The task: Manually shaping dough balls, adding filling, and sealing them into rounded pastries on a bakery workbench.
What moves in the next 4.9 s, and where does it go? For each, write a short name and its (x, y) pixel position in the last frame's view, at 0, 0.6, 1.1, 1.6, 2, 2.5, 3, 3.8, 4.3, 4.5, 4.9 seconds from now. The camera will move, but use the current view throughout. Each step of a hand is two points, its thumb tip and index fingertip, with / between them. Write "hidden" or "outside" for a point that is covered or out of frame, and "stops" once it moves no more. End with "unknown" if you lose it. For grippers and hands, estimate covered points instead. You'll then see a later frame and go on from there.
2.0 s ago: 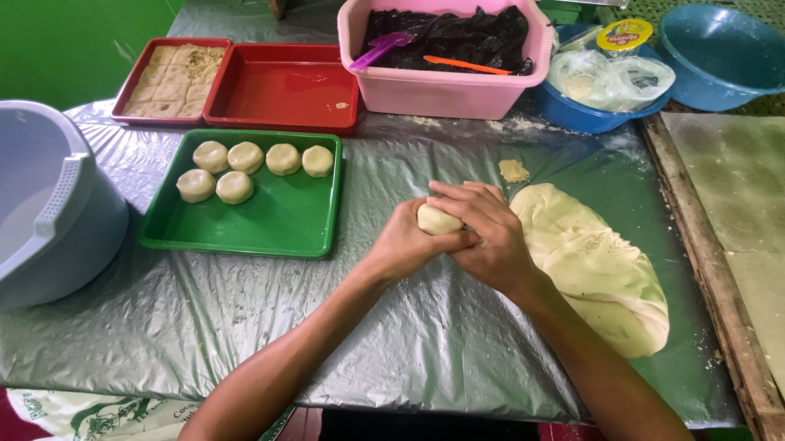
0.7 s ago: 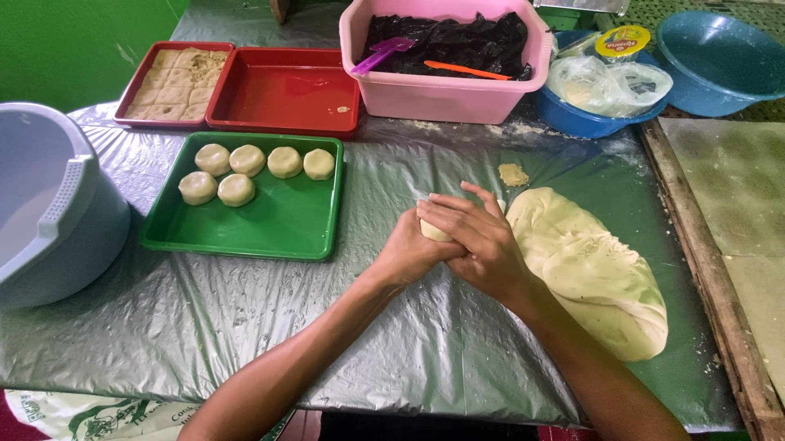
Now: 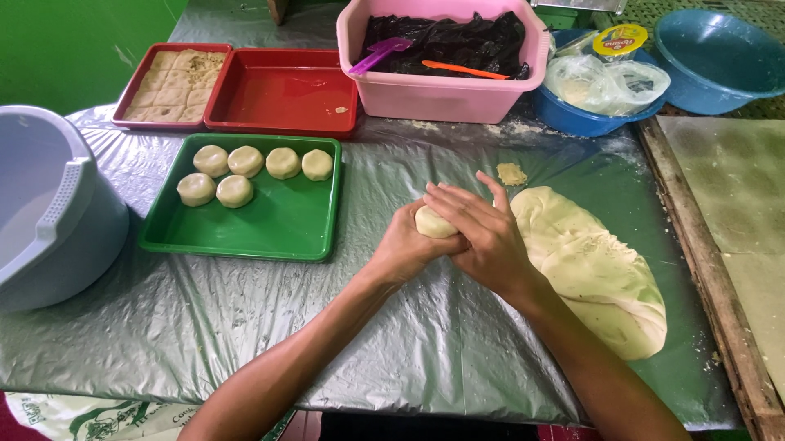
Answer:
round pale dough pastry: (434, 222) (454, 209) (439, 213) (449, 225) (456, 229) (464, 230) (459, 228) (456, 236) (458, 227) stops
left hand: (477, 242)/(458, 220) (454, 205)/(459, 212) (443, 185)/(456, 209) (470, 224)/(462, 210) (468, 233)/(459, 213) (472, 230)/(453, 193) (465, 223)/(445, 185) (470, 227)/(449, 189) (471, 233)/(448, 187) (474, 243)/(451, 183) (474, 244)/(453, 182)
right hand: (444, 226)/(422, 195) (452, 210)/(447, 179) (438, 251)/(429, 178) (426, 240)/(429, 200) (426, 232)/(428, 206) (435, 234)/(437, 214) (429, 245)/(433, 201) (428, 240)/(433, 225) (432, 238)/(433, 196) (431, 233)/(433, 205) (428, 236)/(432, 205)

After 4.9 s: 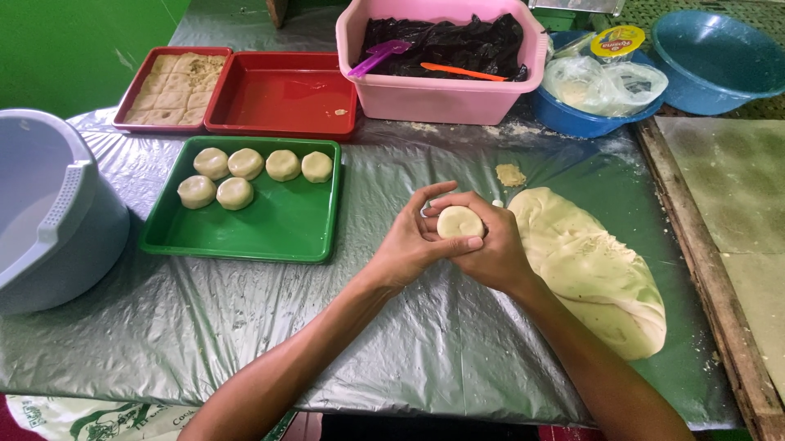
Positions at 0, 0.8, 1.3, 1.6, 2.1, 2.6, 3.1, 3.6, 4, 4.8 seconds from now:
round pale dough pastry: (460, 224) (457, 226) (457, 227) (439, 217) (449, 208) (440, 218) (436, 228) (435, 228) (432, 225) (421, 208)
left hand: (472, 245)/(451, 183) (470, 244)/(451, 183) (460, 214)/(446, 189) (440, 195)/(434, 191) (445, 208)/(455, 198) (462, 228)/(455, 225) (469, 249)/(456, 233) (470, 248)/(458, 231) (473, 245)/(458, 227) (444, 204)/(440, 195)
right hand: (427, 238)/(431, 207) (433, 240)/(431, 205) (430, 238)/(434, 200) (426, 240)/(432, 191) (436, 225)/(444, 198) (437, 227)/(432, 203) (427, 236)/(418, 211) (428, 234)/(415, 212) (438, 227)/(417, 203) (424, 242)/(438, 171)

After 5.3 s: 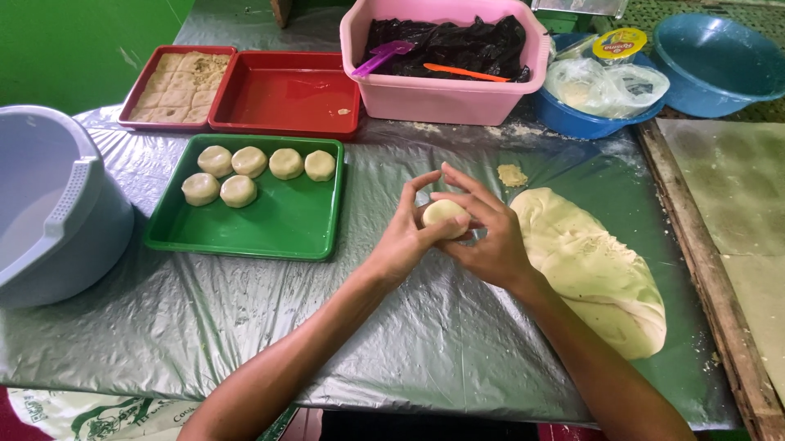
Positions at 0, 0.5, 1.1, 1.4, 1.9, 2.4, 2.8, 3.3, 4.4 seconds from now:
round pale dough pastry: (445, 218) (460, 230) (462, 231) (460, 234) (467, 225) (463, 226) (443, 211) (455, 206) (459, 227)
left hand: (459, 221)/(437, 174) (467, 228)/(441, 173) (471, 232)/(443, 175) (459, 217)/(438, 178) (474, 236)/(449, 184) (462, 217)/(444, 179) (432, 183)/(451, 185) (448, 204)/(454, 191) (465, 233)/(456, 202)
right hand: (428, 234)/(431, 196) (427, 239)/(432, 205) (426, 237)/(435, 218) (424, 241)/(433, 218) (432, 229)/(444, 213) (436, 234)/(438, 213) (425, 236)/(441, 185) (440, 219)/(454, 179) (429, 241)/(431, 200)

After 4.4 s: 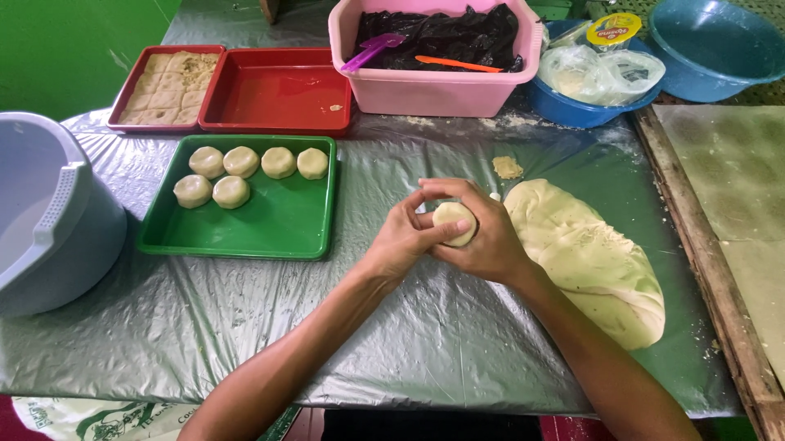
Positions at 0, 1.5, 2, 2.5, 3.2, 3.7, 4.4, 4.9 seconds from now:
round pale dough pastry: (454, 223) (462, 231) (458, 234) (457, 231) (447, 215) (440, 203) (443, 219) (452, 218)
left hand: (460, 228)/(451, 198) (466, 231)/(444, 180) (469, 237)/(445, 183) (469, 241)/(443, 182) (462, 229)/(423, 172) (448, 204)/(406, 156) (437, 194)/(415, 163) (463, 233)/(435, 171)
right hand: (424, 238)/(424, 197) (425, 235)/(436, 223) (423, 236)/(433, 225) (427, 233)/(432, 225) (432, 234)/(433, 178) (431, 217)/(441, 182) (419, 242)/(422, 198) (427, 232)/(431, 185)

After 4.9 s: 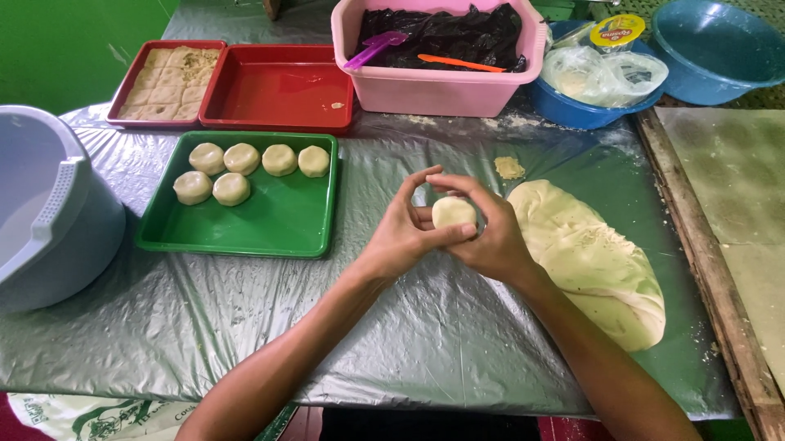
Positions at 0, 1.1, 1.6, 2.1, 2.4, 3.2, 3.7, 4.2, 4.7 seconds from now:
round pale dough pastry: (454, 216) (448, 218) (424, 212) (265, 160) (236, 190) (297, 185) stops
left hand: (466, 231)/(437, 168) (465, 233)/(432, 173) (427, 231)/(394, 174) (406, 293)/(427, 273) (395, 299)/(420, 276) (394, 308)/(422, 281) (414, 298)/(435, 275) (575, 289)/(581, 272) (597, 261)/(611, 236)
right hand: (430, 229)/(435, 182) (436, 241)/(428, 194) (434, 230)/(416, 196) (292, 193)/(259, 148) (257, 199)/(242, 180) (259, 186)/(238, 158) (446, 196)/(442, 164) (667, 246)/(676, 221) (653, 222)/(648, 213)

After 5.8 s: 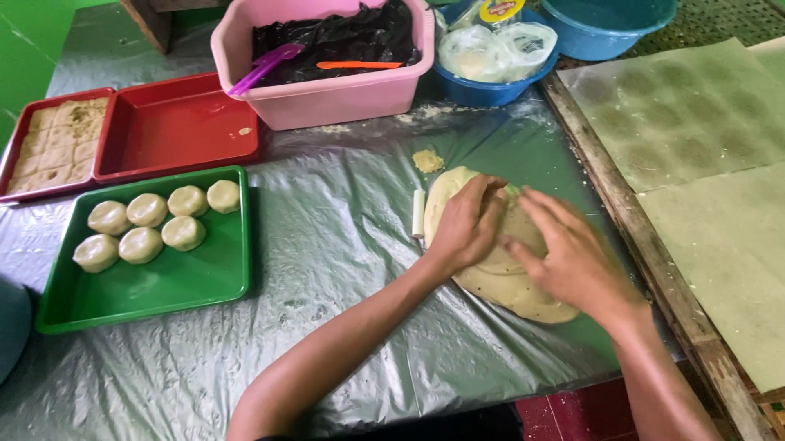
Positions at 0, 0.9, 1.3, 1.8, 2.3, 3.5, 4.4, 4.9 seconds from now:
ragged lump of dough: hidden hidden hidden hidden hidden (636, 200) (623, 202) (611, 202)
left hand: (499, 201)/(504, 185) (579, 189)/(559, 189) (575, 190)/(556, 176) (579, 201)/(556, 177) (585, 211)/(559, 206) (572, 250)/(569, 240) (544, 246)/(549, 243) (538, 255)/(539, 254)
right hand: (512, 240)/(523, 203) (554, 212)/(559, 224) (546, 215)/(550, 228) (562, 217)/(559, 226) (579, 185)/(566, 217) (640, 143)/(646, 189) (632, 151)/(628, 194) (615, 153)/(615, 193)

